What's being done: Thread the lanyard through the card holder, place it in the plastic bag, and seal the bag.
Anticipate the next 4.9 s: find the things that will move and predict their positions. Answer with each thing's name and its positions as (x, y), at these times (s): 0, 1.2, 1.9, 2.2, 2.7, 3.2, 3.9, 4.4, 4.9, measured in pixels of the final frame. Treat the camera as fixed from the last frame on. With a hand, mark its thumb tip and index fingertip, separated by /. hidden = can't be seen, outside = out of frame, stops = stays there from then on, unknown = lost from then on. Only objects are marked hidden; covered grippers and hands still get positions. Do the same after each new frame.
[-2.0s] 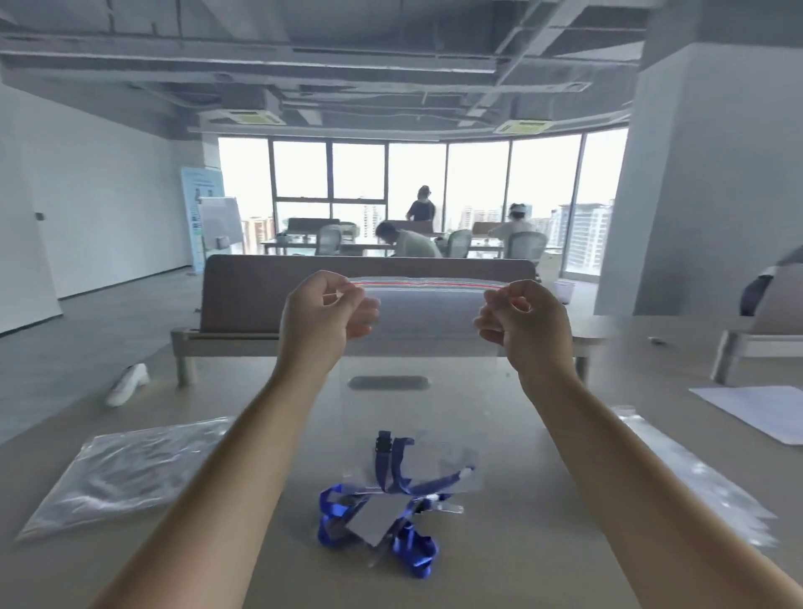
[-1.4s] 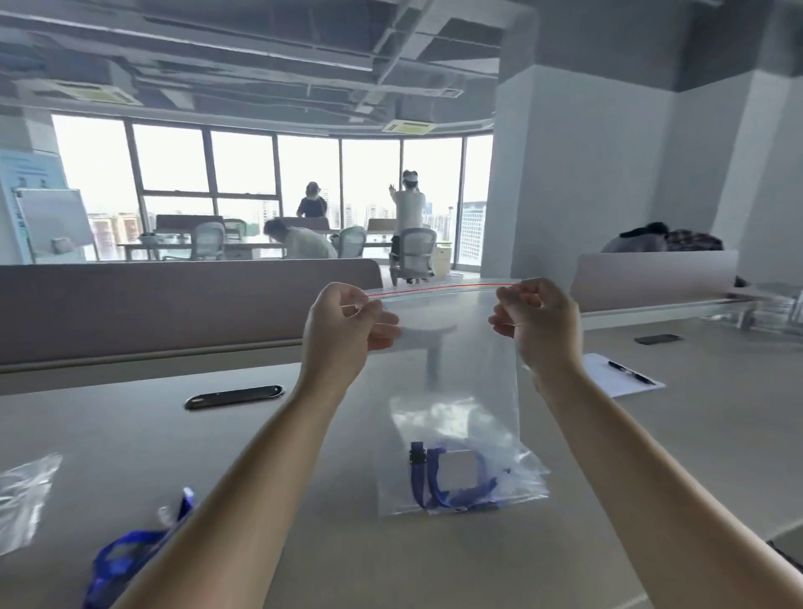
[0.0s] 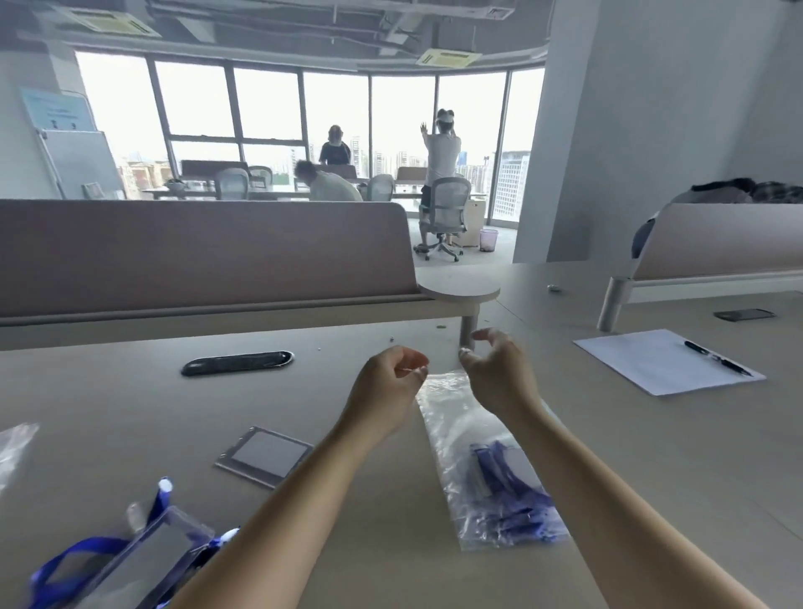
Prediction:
clear card holder with white card: (265, 456) (248, 459) (185, 465) (83, 526) (95, 518) (124, 506) (14, 397) outside outside
blue lanyard: (88, 559) (88, 559) (88, 559) (88, 559) (88, 559) (210, 522) (174, 433) (129, 405) (81, 479)
left hand: (420, 367)/(426, 363) (215, 440)/(228, 444) (177, 447)/(169, 433) (94, 498)/(70, 515) (98, 508)/(78, 535) (124, 498)/(101, 516) (37, 393)/(30, 405) outside/(7, 337) (4, 420)/(41, 416)
right hand: (464, 348)/(471, 335) (243, 473)/(292, 463) (217, 471)/(231, 427) (164, 490)/(169, 452) (250, 523)/(243, 512) (247, 520)/(249, 517) (211, 342)/(217, 331) (123, 264)/(124, 255) (58, 390)/(46, 383)

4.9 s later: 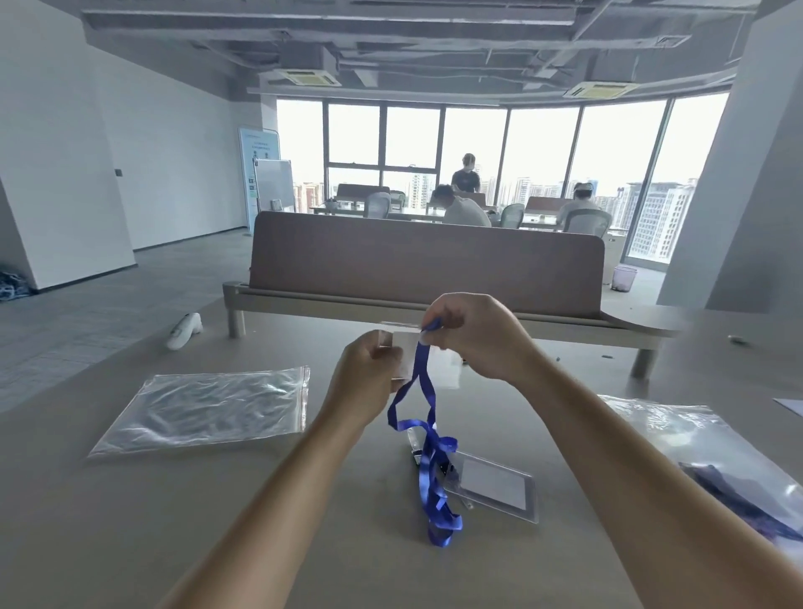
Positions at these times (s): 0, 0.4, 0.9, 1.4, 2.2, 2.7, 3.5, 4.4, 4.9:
clear card holder with white card: (417, 355) (426, 377) (428, 384) (385, 341) (344, 368) (356, 396) (324, 339) (351, 433) (341, 423)
blue lanyard: (417, 399) (421, 408) (416, 414) (390, 399) (355, 399) (371, 359) (323, 366) (340, 423) (327, 412)
left hand: (391, 351)/(408, 353) (414, 349)/(417, 362) (413, 359)/(413, 372) (368, 336)/(363, 353) (319, 345)/(314, 353) (339, 372)/(336, 382) (295, 337)/(298, 340) (339, 396)/(337, 401) (322, 387)/(315, 399)
right hand: (427, 338)/(424, 332) (417, 345)/(410, 346) (420, 350)/(413, 354) (420, 355)/(440, 389) (382, 389)/(369, 378) (368, 346)/(367, 339) (330, 397)/(323, 412) (362, 389)/(364, 384) (350, 386)/(337, 390)

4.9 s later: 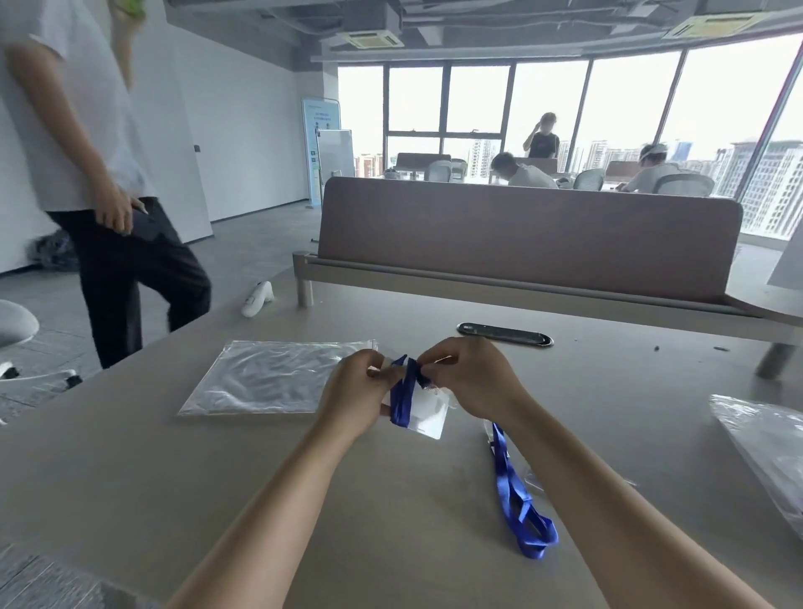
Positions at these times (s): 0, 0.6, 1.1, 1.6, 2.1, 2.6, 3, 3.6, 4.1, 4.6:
clear card holder with white card: (419, 407) (414, 409) (402, 414) (363, 409) (390, 383) (415, 409) (433, 429) (429, 434) (420, 441) (423, 418)
blue lanyard: (403, 393) (399, 398) (388, 406) (348, 397) (377, 374) (399, 400) (416, 415) (413, 421) (402, 424) (411, 405)
clear zip bag: (282, 377) (282, 377) (282, 377) (282, 377) (282, 377) (294, 406) (306, 409) (310, 411) (308, 408) (325, 410)
left hand: (399, 366)/(390, 379) (401, 362)/(398, 374) (388, 376)/(378, 390) (351, 366)/(339, 373) (343, 361)/(346, 367) (352, 411)/(349, 418) (390, 435)/(365, 429) (384, 440)/(362, 441) (366, 415)/(360, 422) (384, 417)/(379, 424)
right hand: (429, 368)/(416, 371) (407, 375)/(417, 363) (386, 389)/(396, 386) (352, 384)/(362, 379) (384, 363)/(396, 364) (408, 382)/(420, 384) (426, 395)/(440, 403) (422, 400)/(436, 407) (409, 402)/(423, 411) (419, 389)/(429, 398)

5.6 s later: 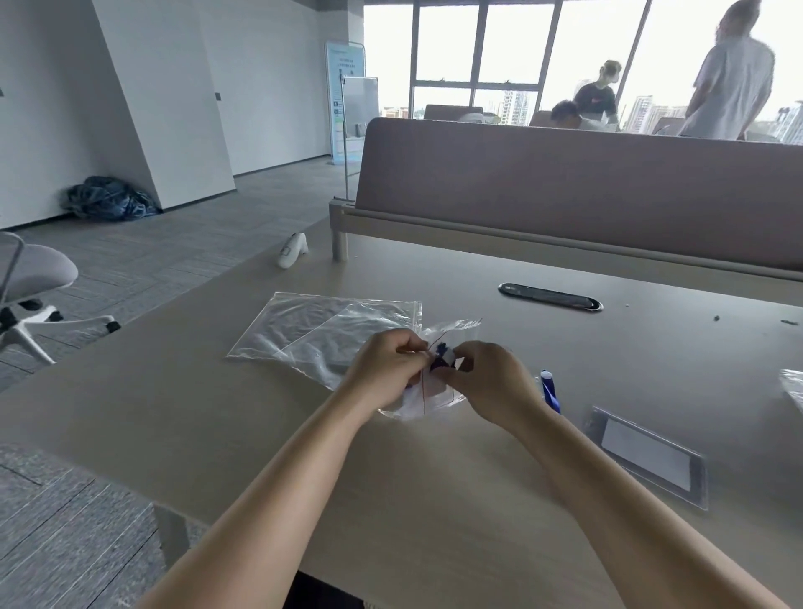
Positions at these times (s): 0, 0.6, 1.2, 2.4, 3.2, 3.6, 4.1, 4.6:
clear card holder with white card: (439, 380) (425, 385) (420, 388) (406, 377) (400, 389) (394, 391) stops
blue lanyard: (442, 360) (428, 374) (422, 383) (405, 380) (406, 396) (402, 398) stops
clear zip bag: (370, 357) (371, 347) (387, 358) (406, 362) (398, 371) (394, 373) stops
left hand: (427, 357)/(432, 360) (406, 352)/(406, 356) (408, 412)/(393, 391) (352, 348)/(357, 351) (364, 363)/(364, 367) (349, 358)/(353, 365) (349, 362)/(357, 373) (350, 367)/(359, 377)
right hand: (438, 366)/(455, 378) (463, 352)/(462, 330) (479, 355)/(468, 365) (478, 356)/(482, 363) (379, 360)/(380, 351) (371, 358)/(376, 358) (366, 361)/(367, 364) (370, 366)/(376, 369)

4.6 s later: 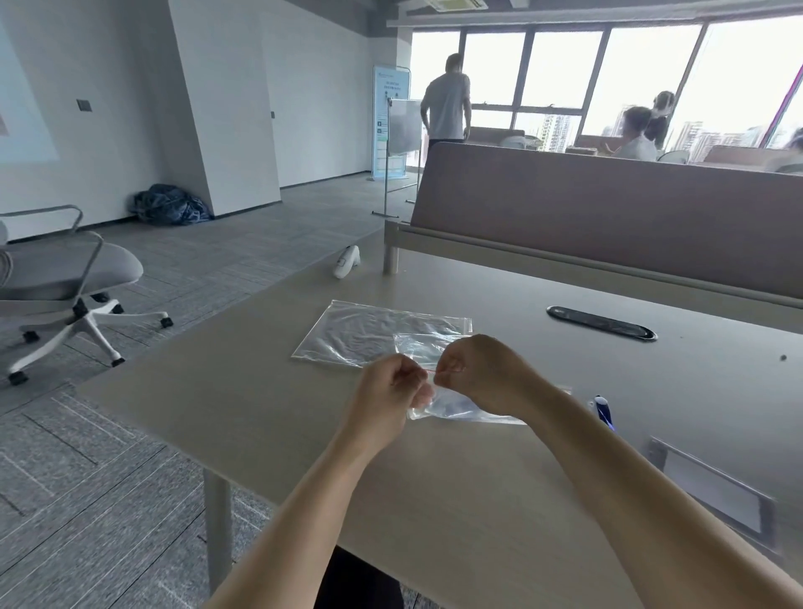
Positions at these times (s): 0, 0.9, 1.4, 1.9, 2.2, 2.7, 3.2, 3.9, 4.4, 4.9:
clear card holder with white card: (454, 408) (465, 402) (471, 402) (469, 399) (470, 404) (477, 405) (481, 398) (481, 378) (545, 411) outside
blue lanyard: (462, 413) (466, 408) (463, 404) (456, 398) (456, 399) (468, 399) (472, 397) (487, 383) (533, 409) outside
clear zip bag: (454, 387) (461, 383) (471, 383) (470, 385) (464, 391) (468, 389) (473, 384) (492, 358) (574, 331) outside
left hand: (413, 376)/(423, 386) (448, 373)/(451, 376) (443, 370)/(445, 358) (447, 372)/(454, 380) (460, 378)/(461, 363) (461, 374)/(468, 383) (475, 369)/(475, 375) (446, 349)/(437, 352) (479, 237)/(485, 242) outside
right hand: (434, 377)/(440, 380) (476, 365)/(470, 373) (499, 370)/(493, 378) (504, 377)/(502, 382) (502, 381)/(501, 387) (521, 383)/(518, 389) (512, 381)/(512, 386) (583, 335)/(568, 338) (679, 236)/(670, 246) outside

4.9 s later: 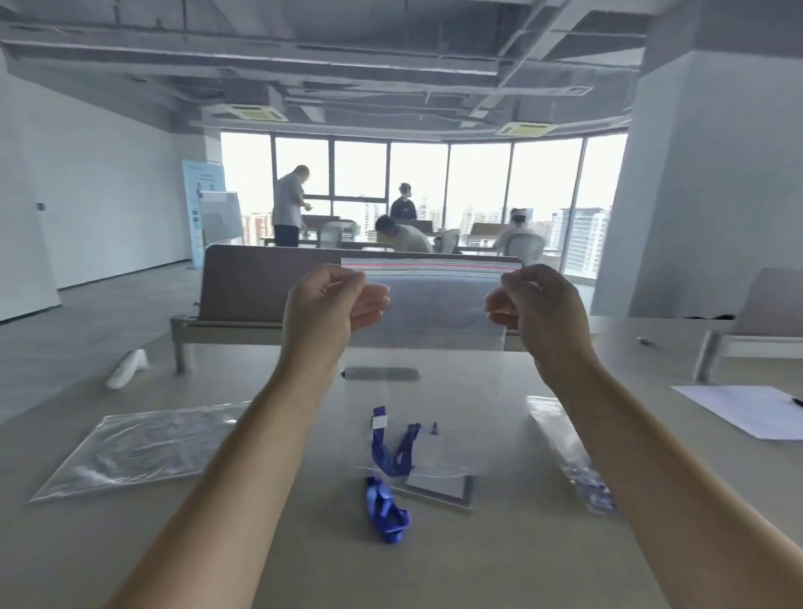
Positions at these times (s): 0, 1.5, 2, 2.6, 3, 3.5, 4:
clear card holder with white card: (414, 452) (621, 484) hidden hidden hidden hidden hidden
blue lanyard: (394, 448) (611, 459) stops
clear zip bag: (427, 367) (612, 455) stops
clear card holder with white card: (438, 483) (438, 483) (438, 483) (438, 483) (431, 479) (417, 447) (319, 413)
left hand: (359, 278)/(367, 284) (556, 381)/(535, 358) (487, 374)/(497, 376) (404, 441)/(410, 452) (409, 448)/(413, 455) (406, 438)/(393, 433) (309, 415)/(307, 406)
right hand: (509, 277)/(504, 285) (603, 374)/(617, 365) (508, 366)/(505, 363) (419, 482)/(437, 443) (426, 500)/(452, 467) (425, 442)/(426, 422) (380, 428)/(389, 439)

